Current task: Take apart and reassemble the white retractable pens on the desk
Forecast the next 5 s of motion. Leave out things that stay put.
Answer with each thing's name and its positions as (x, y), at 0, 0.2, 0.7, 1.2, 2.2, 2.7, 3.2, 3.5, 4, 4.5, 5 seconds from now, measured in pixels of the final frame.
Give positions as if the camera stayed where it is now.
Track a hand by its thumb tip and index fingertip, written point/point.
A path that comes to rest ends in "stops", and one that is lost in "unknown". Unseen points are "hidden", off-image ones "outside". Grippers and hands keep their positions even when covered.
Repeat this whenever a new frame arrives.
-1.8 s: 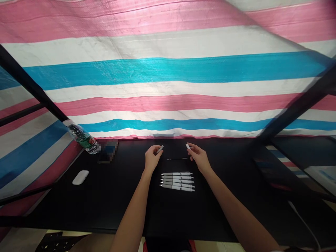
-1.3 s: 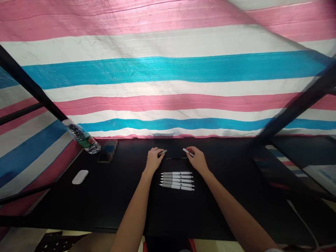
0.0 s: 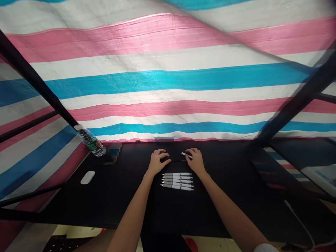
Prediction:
thin black pen refill: (178, 160) (178, 160) (178, 160) (178, 160) (178, 160) (176, 161) (175, 160) (176, 161) (174, 153) (174, 152) (174, 150)
left hand: (169, 159)/(169, 156) (170, 162)/(170, 161) (169, 160)/(169, 161) (168, 159)/(169, 160) (168, 160)/(169, 158) (167, 161)/(168, 160) (167, 160)/(168, 160) (167, 159)/(169, 161) (168, 153)/(168, 154) (168, 154)/(168, 152) (163, 150)/(163, 151)
right hand: (187, 154)/(185, 151) (187, 154)/(186, 152) (188, 153)/(186, 154) (189, 153)/(186, 152) (192, 153)/(189, 151) (184, 159)/(182, 159) (183, 160)/(180, 159) (183, 160)/(181, 163) (183, 154)/(183, 154) (185, 153)/(183, 151) (189, 151)/(187, 148)

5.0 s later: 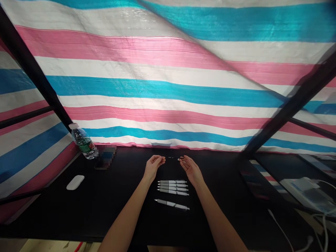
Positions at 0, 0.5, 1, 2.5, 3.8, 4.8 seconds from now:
right hand: (187, 159)/(185, 156) (189, 157)/(186, 156) (187, 158)/(184, 156) (189, 158)/(187, 156) (189, 158)/(186, 156) (181, 161)/(176, 161)

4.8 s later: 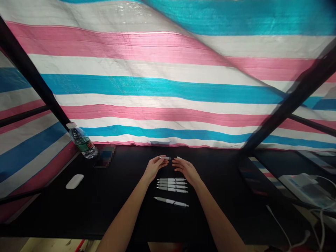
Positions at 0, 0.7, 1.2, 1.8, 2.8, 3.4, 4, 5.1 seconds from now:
white retractable pen barrel: (177, 159) (183, 160) (182, 155) (180, 156) (176, 160) stops
left hand: (165, 157)/(166, 157) (161, 155)/(163, 154) (157, 153)/(159, 153) (157, 152)/(158, 153) (162, 155)/(164, 155) (163, 156)/(164, 156) (164, 158)/(165, 156) (164, 156)/(162, 155)
right hand: (180, 159)/(175, 159) (188, 163)/(188, 161) (185, 159)/(186, 158) (184, 159)/(184, 158) (180, 161)/(181, 159) (181, 160)/(181, 159) (182, 158)/(181, 160) (183, 158)/(182, 157)

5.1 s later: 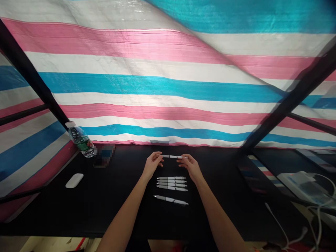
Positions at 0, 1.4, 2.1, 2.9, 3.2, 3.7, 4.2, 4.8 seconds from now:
white retractable pen barrel: (174, 157) (175, 157) (183, 159) (188, 161) (187, 161) (181, 161) (173, 162) (174, 161)
grey pen grip section: (165, 156) (166, 157) (174, 162) (181, 163) (179, 164) (172, 163) (165, 162) (164, 160)
left hand: (163, 155)/(162, 154) (164, 156)/(163, 160) (166, 159)/(166, 158) (164, 160)/(165, 161) (164, 160)/(165, 162) (169, 164)/(168, 164) (161, 162)/(163, 160) (162, 165)/(162, 160)
right hand: (183, 157)/(182, 156) (183, 157)/(182, 155) (191, 153)/(187, 154) (201, 154)/(201, 160) (200, 155)/(200, 161) (190, 156)/(187, 157) (183, 162)/(179, 159) (182, 164)/(180, 161)

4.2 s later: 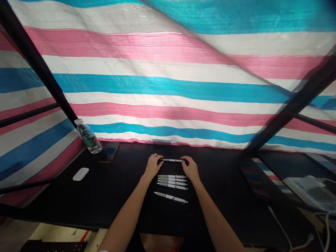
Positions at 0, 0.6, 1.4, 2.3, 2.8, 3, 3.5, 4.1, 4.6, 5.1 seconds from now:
white retractable pen barrel: (174, 176) (174, 176) (174, 176) (173, 169) (174, 165) stops
grey pen grip section: (164, 176) (164, 176) (164, 176) (167, 168) (168, 163) (169, 164) stops
left hand: (163, 161)/(164, 158) (163, 163)/(163, 159) (158, 160)/(160, 153) (161, 160)/(163, 158) (170, 163)/(170, 165) (169, 160)/(165, 168) (170, 163)/(169, 167) (171, 166)/(171, 163) (169, 163)/(170, 165) (168, 162)/(166, 168)
right hand: (184, 161)/(181, 159) (183, 163)/(181, 160) (177, 163)/(176, 163) (173, 169)/(172, 169) (174, 166)/(171, 165) stops

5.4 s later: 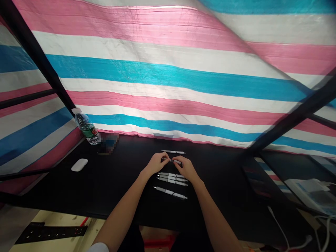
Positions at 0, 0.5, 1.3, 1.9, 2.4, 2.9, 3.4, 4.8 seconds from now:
white retractable pen barrel: (177, 162) (184, 161) (180, 162) (181, 162) (187, 160) (190, 155) (191, 157) (188, 157)
grey pen grip section: (169, 160) (165, 159) (166, 163) (167, 162) (166, 162) (166, 162) (168, 159) (161, 152)
left hand: (170, 159)/(169, 161) (164, 160)/(163, 160) (169, 160)/(169, 158) (169, 158)/(170, 160) (166, 158)/(167, 159) (167, 160)/(162, 161) (169, 159)/(166, 161) (162, 147)/(166, 149)
right hand: (175, 162)/(171, 161) (181, 159)/(178, 160) (176, 161)/(174, 162) (176, 160)/(174, 160) (184, 157)/(182, 159) (188, 153)/(186, 149) (192, 149)/(188, 148) (187, 152)/(186, 150)

